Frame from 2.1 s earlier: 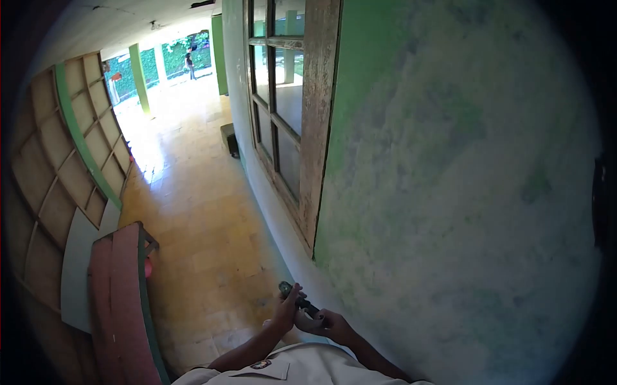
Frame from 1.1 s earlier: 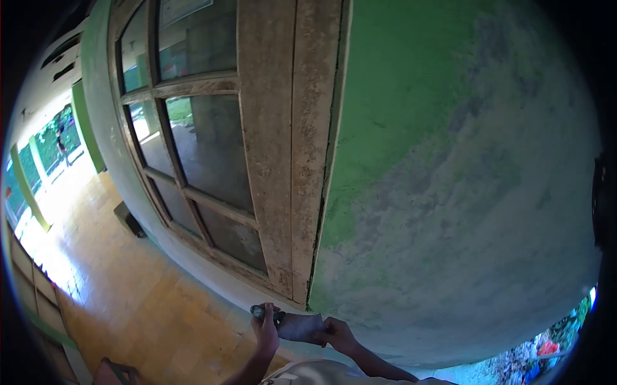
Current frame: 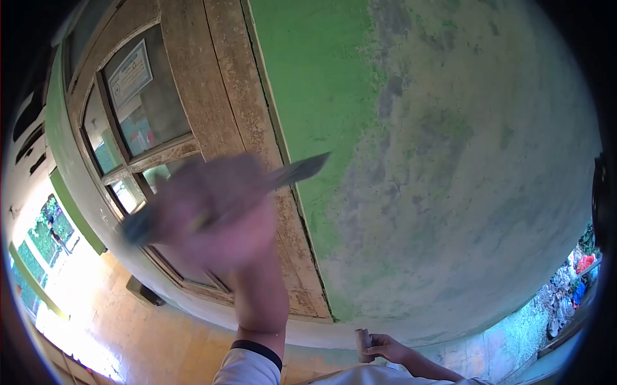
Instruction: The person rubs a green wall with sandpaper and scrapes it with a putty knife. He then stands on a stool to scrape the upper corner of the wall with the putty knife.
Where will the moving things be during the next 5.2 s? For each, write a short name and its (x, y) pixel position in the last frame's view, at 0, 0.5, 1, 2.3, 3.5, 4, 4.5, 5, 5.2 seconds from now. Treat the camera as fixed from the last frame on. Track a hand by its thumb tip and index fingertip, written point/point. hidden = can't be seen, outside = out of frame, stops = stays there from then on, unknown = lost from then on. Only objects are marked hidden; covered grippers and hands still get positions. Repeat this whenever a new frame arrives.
putty knife with mottled green handle: (227, 200) (218, 183) (222, 177) (196, 190) (196, 175) (214, 169) (194, 192) (209, 177) (209, 175)
left hand: (148, 218)/(185, 235) (145, 188)/(183, 216) (144, 184)/(174, 207) (135, 189)/(160, 210) (147, 148)/(166, 173) (195, 128)/(210, 155) (178, 151)/(191, 179) (193, 150)/(187, 158) (160, 169)/(163, 176)

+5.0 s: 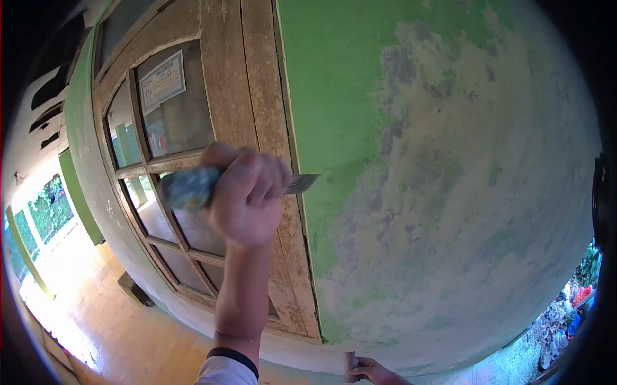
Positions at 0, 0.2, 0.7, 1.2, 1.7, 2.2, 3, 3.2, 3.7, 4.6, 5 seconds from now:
putty knife with mottled green handle: (246, 186) (247, 184) (225, 188) (279, 178) (234, 179) (323, 354) outside outside (436, 312) (382, 199) (406, 220)
curled piece of sandpaper: (350, 367) (350, 367) (352, 367) (351, 368) (355, 369) (352, 368) (348, 380) (350, 372) (285, 336) (247, 321) (248, 322)
left hand: (236, 163)/(230, 168) (209, 173)/(211, 179) (203, 160)/(206, 175) (261, 143)/(263, 153) (220, 147)/(213, 173) (315, 337)/(331, 360) (347, 380)/(350, 383) (353, 376)/(355, 376) (285, 338)/(289, 339) (251, 320)/(249, 324) (254, 321)/(251, 325)
right hand: (354, 371)/(349, 364) (354, 370)/(349, 364) (355, 371)/(353, 367) (353, 371)/(348, 367) (358, 373)/(357, 370) (356, 375)/(353, 370) outside/(367, 380) outside/(360, 383) (422, 322)/(435, 294) (447, 194)/(418, 193) (477, 219)/(447, 216)

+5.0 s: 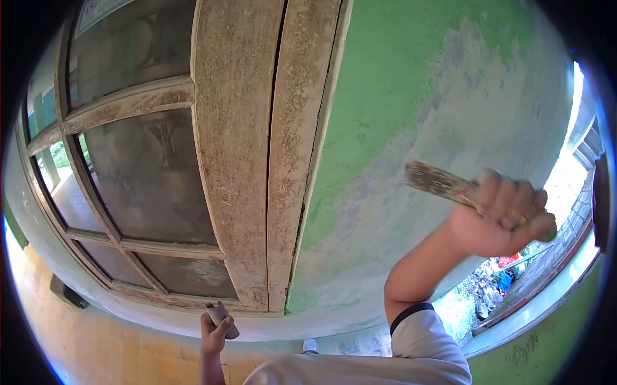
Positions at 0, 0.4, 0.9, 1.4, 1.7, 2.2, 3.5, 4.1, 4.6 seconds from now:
putty knife with mottled green handle: (477, 196) (464, 195) (445, 186) (444, 180) (457, 193) (457, 198) (463, 195) (453, 194) (457, 207)
curled piece of sandpaper: (224, 321) (224, 316) (232, 307) (237, 303) (237, 304) (241, 302) stops
left hand: (231, 318)/(227, 322) (233, 313)/(229, 319) (241, 304)/(237, 307) (247, 301)/(244, 305) (245, 301)/(243, 306) (250, 299)/(248, 304) stops
right hand: (539, 205)/(528, 201) (530, 219)/(513, 217) (519, 209)/(495, 205) (507, 190)/(495, 184) (523, 227)/(504, 223) (523, 219)/(502, 217) (527, 216)/(510, 214) (520, 212)/(501, 210) (516, 232)/(492, 229)

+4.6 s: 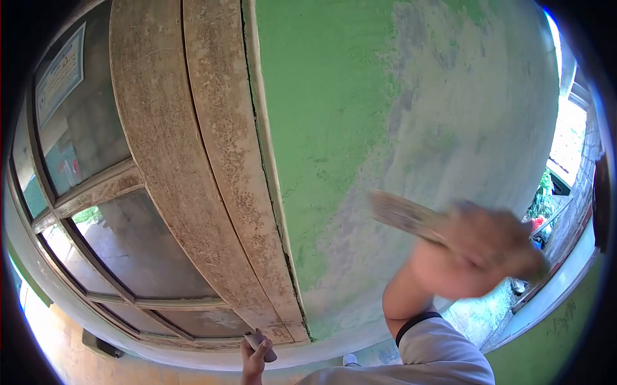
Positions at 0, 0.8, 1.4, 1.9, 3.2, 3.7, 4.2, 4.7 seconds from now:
putty knife with mottled green handle: (453, 233) (443, 224) (417, 207) (466, 259) hidden (358, 313) (334, 347) (362, 347)
curled piece of sandpaper: (260, 346) (261, 346) (263, 348) (258, 350) (266, 352) (270, 357) (311, 351) (340, 352)
left hand: (266, 341)/(268, 344) (267, 342)/(265, 339) (267, 344)/(267, 343) (261, 344)/(261, 345) (269, 347)/(266, 344) (252, 345)/(271, 347) (317, 355)/(318, 353) (345, 356)/(347, 351)
right hand: (532, 251)/(500, 255) (516, 232)/(485, 232) (494, 214)/(463, 222) (532, 277)/(503, 275) (534, 232)/(506, 231) (371, 336)/(341, 314) (332, 358)/(328, 351) (356, 358)/(349, 351)

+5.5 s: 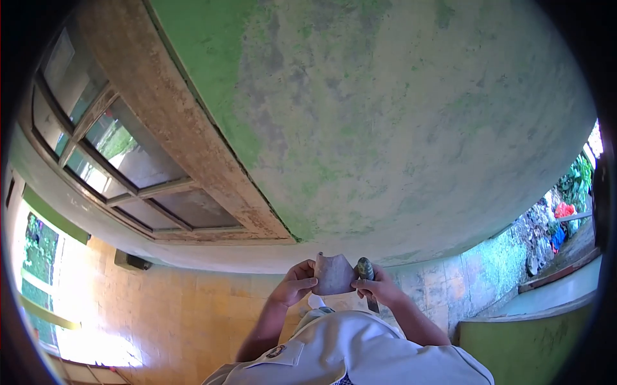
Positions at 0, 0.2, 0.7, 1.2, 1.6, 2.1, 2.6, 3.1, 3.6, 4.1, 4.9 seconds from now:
putty knife with mottled green handle: (367, 280) (370, 289) (378, 298) (359, 294) (330, 275) (312, 255) (297, 235) (222, 131) (245, 22) (195, 32) (235, 23)
curled piece of sandpaper: (334, 275) (333, 283) (336, 293) (322, 282) (295, 267) (278, 251) (259, 231) (211, 200) stops
left hand: (315, 280)/(321, 267) (313, 290)/(317, 278) (317, 297)/(311, 290) (306, 283)/(299, 277) (281, 272)/(279, 256) (262, 252)/(260, 239) (241, 234)/(241, 222) (208, 211)/(209, 195) (212, 213)/(213, 192) stops
right hand: (354, 283)/(355, 280) (356, 293)/(358, 290) (364, 301)/(367, 296) (351, 288)/(346, 282) (317, 274)/(322, 268) (296, 255)/(305, 252) (286, 235)/(292, 230) (164, 134)/(210, 93) unknown

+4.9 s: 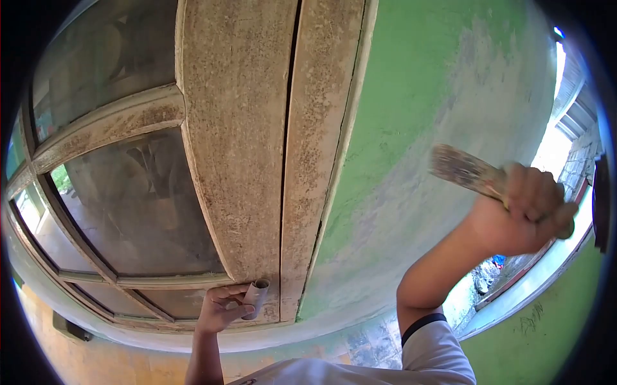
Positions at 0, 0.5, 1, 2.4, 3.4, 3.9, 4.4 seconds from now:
putty knife with mottled green handle: (501, 187) (475, 164) (504, 185) (476, 166) (490, 186) (480, 177) (489, 185)
right hand: (562, 194)/(543, 205) (553, 176)/(530, 190) (560, 187)/(547, 200) (544, 172)/(528, 187) (550, 206)/(536, 208) (539, 194)/(519, 197) (540, 209)/(526, 209)

